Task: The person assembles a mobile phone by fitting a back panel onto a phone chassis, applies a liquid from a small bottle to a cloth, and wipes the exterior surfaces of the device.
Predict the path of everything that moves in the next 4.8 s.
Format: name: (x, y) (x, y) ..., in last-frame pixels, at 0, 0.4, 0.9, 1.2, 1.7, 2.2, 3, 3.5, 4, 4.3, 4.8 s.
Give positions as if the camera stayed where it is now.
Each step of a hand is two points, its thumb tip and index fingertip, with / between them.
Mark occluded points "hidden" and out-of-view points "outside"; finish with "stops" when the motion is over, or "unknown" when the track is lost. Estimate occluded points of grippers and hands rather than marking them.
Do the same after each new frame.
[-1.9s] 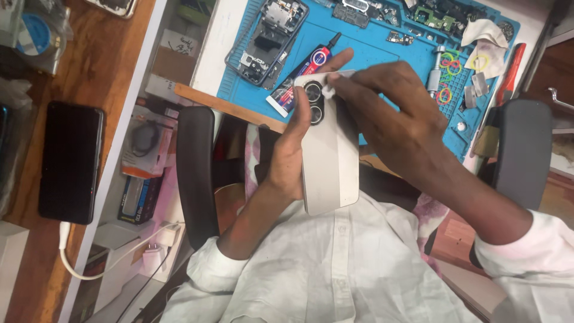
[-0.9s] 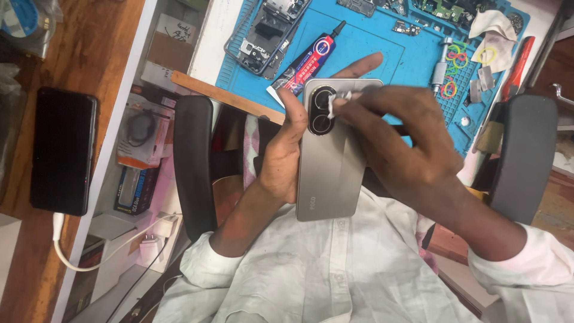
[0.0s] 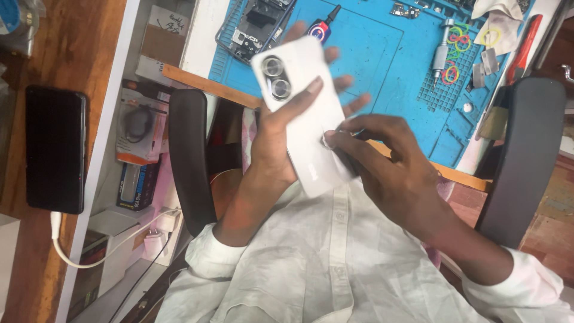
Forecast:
silver smartphone: (305, 117) (274, 104) (281, 101) (303, 113) (327, 134) (304, 112) (279, 91) (282, 98) (267, 86) (268, 86) (309, 111)
small white wiping cloth: (326, 140) (328, 136) (332, 122) (313, 106) (325, 135) (337, 164) (317, 143) (329, 135) (300, 149) (307, 151) (310, 104)
left hand: (312, 87)/(294, 32) (280, 75)/(245, 40) (276, 76)/(243, 40) (260, 88)/(303, 40) (280, 82)/(330, 50) (244, 64)/(296, 24) (242, 68)/(287, 60) (237, 67)/(279, 71) (225, 67)/(262, 60) (234, 80)/(272, 63) (287, 103)/(277, 56)
right hand: (346, 154)/(336, 134) (344, 161)/(336, 132) (348, 156)/(339, 124) (342, 155)/(326, 111) (367, 125)/(342, 82) (353, 171)/(346, 156) (332, 159)/(319, 146) (345, 133)/(339, 130) (308, 156)/(312, 144) (313, 161)/(316, 149) (315, 113)/(323, 105)

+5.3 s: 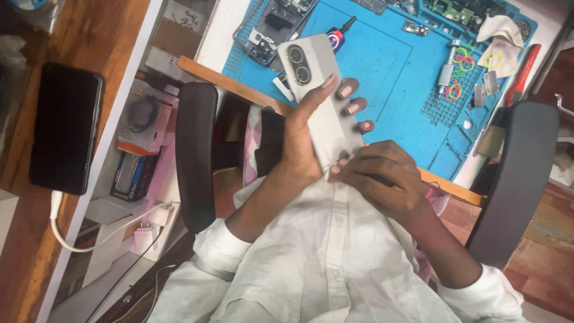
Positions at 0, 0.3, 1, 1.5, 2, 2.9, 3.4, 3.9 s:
silver smartphone: (321, 106) (320, 93) (319, 105) (299, 114) (326, 130) (342, 145) (341, 146) (328, 148)
small white wiping cloth: (335, 167) (350, 155) (350, 140) (317, 175) (305, 128) (306, 124) (346, 86) (311, 114)
left hand: (321, 77)/(342, 89) (305, 74)/(341, 49) (298, 89)/(340, 64) (278, 80)/(317, 74) (310, 108)/(349, 107) (285, 88)/(347, 64) (309, 85)/(366, 74) (301, 85)/(354, 95)
right hand: (340, 179)/(339, 169) (354, 160)/(363, 153) (356, 146)/(363, 133) (312, 189)/(326, 173) (317, 116)/(332, 102) (319, 172)/(309, 148) (378, 106)/(360, 84) (338, 188)/(326, 111)

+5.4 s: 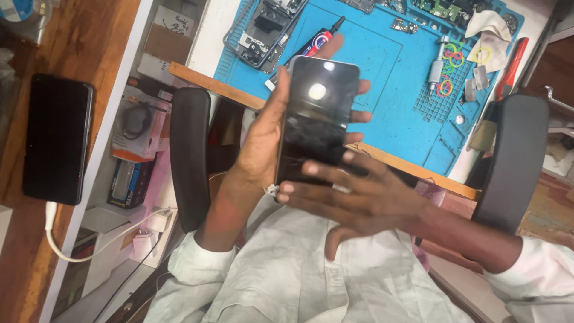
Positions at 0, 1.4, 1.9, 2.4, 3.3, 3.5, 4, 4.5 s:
silver smartphone: (317, 127) (253, 106) (280, 128) (315, 150) (318, 167) (317, 166) (327, 173) (328, 180)
small white wiping cloth: (272, 190) hidden hidden hidden hidden (413, 83) stops
SIM card tray: (325, 79) (325, 79) (353, 77) (354, 73) (329, 122) hidden hidden hidden
left hand: (273, 65)/(335, 45) (222, 63)/(233, 21) (302, 125)/(291, 49) (338, 152)/(340, 85) (346, 157)/(354, 118) (345, 155)/(350, 116) (354, 169)/(364, 135) (354, 175)/(365, 144)
right hand: (321, 256)/(287, 193) (367, 102)/(365, 85) (343, 79)/(337, 67) (357, 84)/(356, 72) (344, 116)/(325, 108) (354, 164)/(325, 113) (379, 175)/(348, 137) (375, 177)/(345, 123)

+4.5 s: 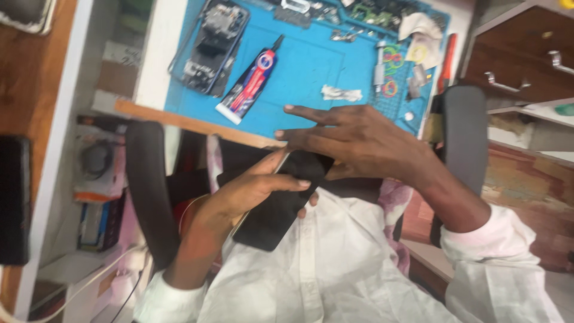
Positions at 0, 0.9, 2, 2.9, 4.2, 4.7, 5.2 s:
silver smartphone: (283, 193) (278, 151) (265, 103) (322, 155) (245, 118) (276, 159) (282, 178)
yellow rubber band: (390, 89) (395, 91) (315, 107) (354, 152) (275, 140) (319, 146) (270, 152)
left hand: (304, 184)/(314, 152) (299, 127)/(304, 108) (290, 94)/(276, 99) (328, 173)/(331, 134) (181, 88)/(245, 82) (159, 112)/(226, 93) (282, 159)/(291, 109)
right hand: (326, 182)/(285, 137) (403, 85)/(400, 74) (357, 118)/(332, 110) (324, 191)/(303, 119) (292, 178)/(292, 132) (344, 166)/(332, 148) (310, 60)/(303, 56)

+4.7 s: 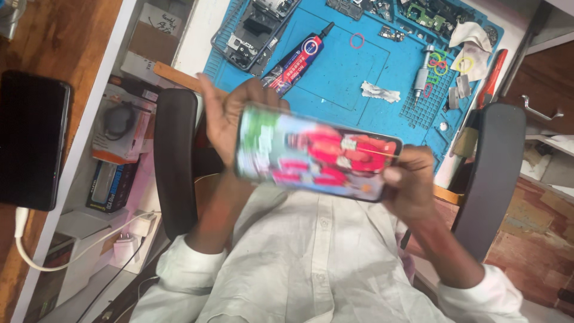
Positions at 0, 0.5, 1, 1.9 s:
silver smartphone: (317, 154) (324, 176) (331, 139) (311, 134)
yellow rubber band: (363, 150) (315, 147) (319, 111) hidden
pink rubber band: (356, 40) (356, 40) (358, 40) (368, 155)
left hand: (212, 84)/(282, 77) (333, 158)/(345, 106) (338, 118)/(335, 61) (330, 143)/(324, 123)
right hand: (382, 175)/(373, 153) (370, 59)/(364, 53) (364, 46)/(368, 43) (426, 216)/(405, 153)

